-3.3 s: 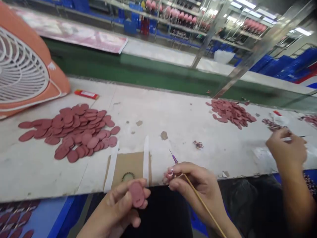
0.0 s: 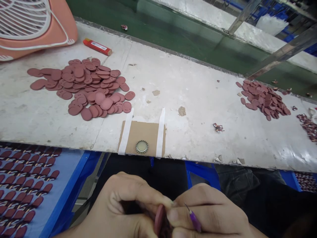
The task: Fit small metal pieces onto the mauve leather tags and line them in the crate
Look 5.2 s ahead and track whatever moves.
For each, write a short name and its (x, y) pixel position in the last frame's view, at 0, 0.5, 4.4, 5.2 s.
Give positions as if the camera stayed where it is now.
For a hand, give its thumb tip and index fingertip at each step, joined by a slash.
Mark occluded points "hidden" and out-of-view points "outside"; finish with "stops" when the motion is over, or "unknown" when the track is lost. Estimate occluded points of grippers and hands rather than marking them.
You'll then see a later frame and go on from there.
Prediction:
wooden applicator stick with purple needle tip: hidden (197, 198) hidden (167, 196)
mauve oval leather tag: (159, 219) (155, 182) (56, 166) (56, 166)
small metal piece: hidden (160, 175) (50, 170) (50, 170)
left hand: outside/(171, 210) (154, 173)/(163, 175) (13, 166)/(10, 159) (115, 160)/(130, 165)

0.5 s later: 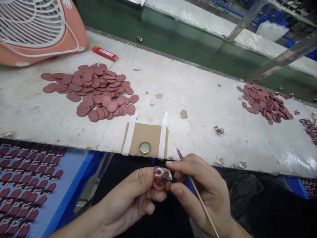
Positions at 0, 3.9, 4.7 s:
wooden applicator stick with purple needle tip: (199, 196) hidden (170, 194)
mauve oval leather tag: (158, 181) (61, 166) (61, 166)
small metal piece: (163, 175) (56, 169) (56, 169)
left hand: (158, 172)/(166, 175) (24, 163)/(22, 156) (122, 159)/(135, 164)

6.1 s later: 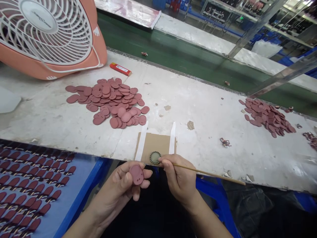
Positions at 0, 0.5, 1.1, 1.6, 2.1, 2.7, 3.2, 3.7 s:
wooden applicator stick with purple needle tip: (202, 172) (228, 217) (239, 205) (204, 171) (227, 206) (234, 211) (206, 167) (233, 184)
mauve oval leather tag: (136, 175) (156, 176) (155, 174) (125, 167) (148, 175) (157, 178) (128, 166) (139, 171)
left hand: (132, 173)/(142, 166) (155, 177)/(161, 168) (155, 174)/(159, 167) (124, 165)/(129, 159) (147, 175)/(152, 166) (157, 179)/(160, 170) (128, 165)/(131, 159) (138, 172)/(142, 164)
right hand: (165, 161)/(158, 163) (203, 211)/(178, 193) (208, 194)/(183, 186) (167, 159)/(158, 161) (201, 198)/(177, 187) (199, 199)/(176, 190) (169, 158)/(161, 160) (185, 170)/(170, 171)

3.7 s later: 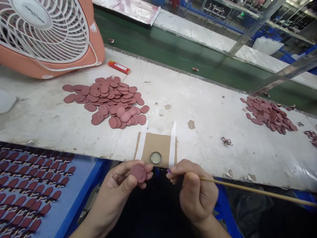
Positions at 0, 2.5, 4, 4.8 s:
wooden applicator stick with purple needle tip: (238, 187) (290, 224) (243, 224) (239, 226)
mauve oval leather tag: (139, 173) (202, 192) (188, 188) (187, 185)
small metal piece: hidden (239, 194) (198, 191) (193, 189)
left hand: (138, 174)/(142, 165) (210, 186)/(204, 187) (192, 183)/(194, 191) (191, 181)/(191, 188)
right hand: (187, 172)/(171, 172) (240, 205)/(242, 194) (201, 195)/(200, 191) (199, 192)/(199, 190)

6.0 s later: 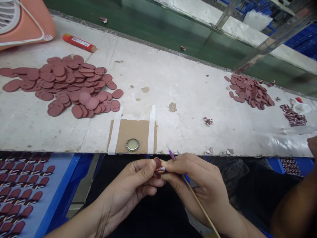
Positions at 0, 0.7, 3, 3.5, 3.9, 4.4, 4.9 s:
wooden applicator stick with purple needle tip: (197, 198) (195, 198) hidden hidden hidden (184, 155) (164, 197)
mauve oval leather tag: (157, 167) (156, 166) (37, 174) (34, 176) (38, 168) stops
small metal piece: (160, 170) (160, 169) hidden hidden (32, 173) stops
mauve oval leather tag: (55, 110) (55, 110) (55, 110) (55, 110) (55, 110) (58, 108) (135, 174)
left hand: (159, 163)/(160, 170) (159, 162)/(162, 170) (47, 168)/(45, 164) (45, 167)/(52, 163) unknown

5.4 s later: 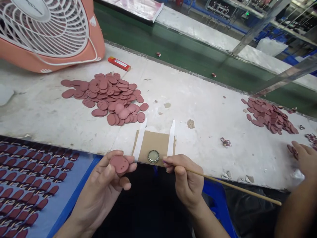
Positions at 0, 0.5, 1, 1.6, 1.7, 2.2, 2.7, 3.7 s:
wooden applicator stick with purple needle tip: (220, 182) (207, 172) (212, 186) (222, 218) (226, 214) (209, 174) (219, 199) (208, 168)
mauve oval leather tag: (119, 164) (126, 168) (150, 181) (152, 181) (151, 179) (133, 168) (143, 173) (131, 166)
left hand: (115, 163)/(119, 154) (120, 168)/(130, 156) (149, 182)/(154, 170) (154, 182)/(159, 170) (151, 178)/(155, 168) (133, 167)/(138, 159) (142, 172)/(146, 162) (132, 165)/(135, 158)
right hand: (179, 167)/(167, 159) (167, 160)/(159, 160) unknown

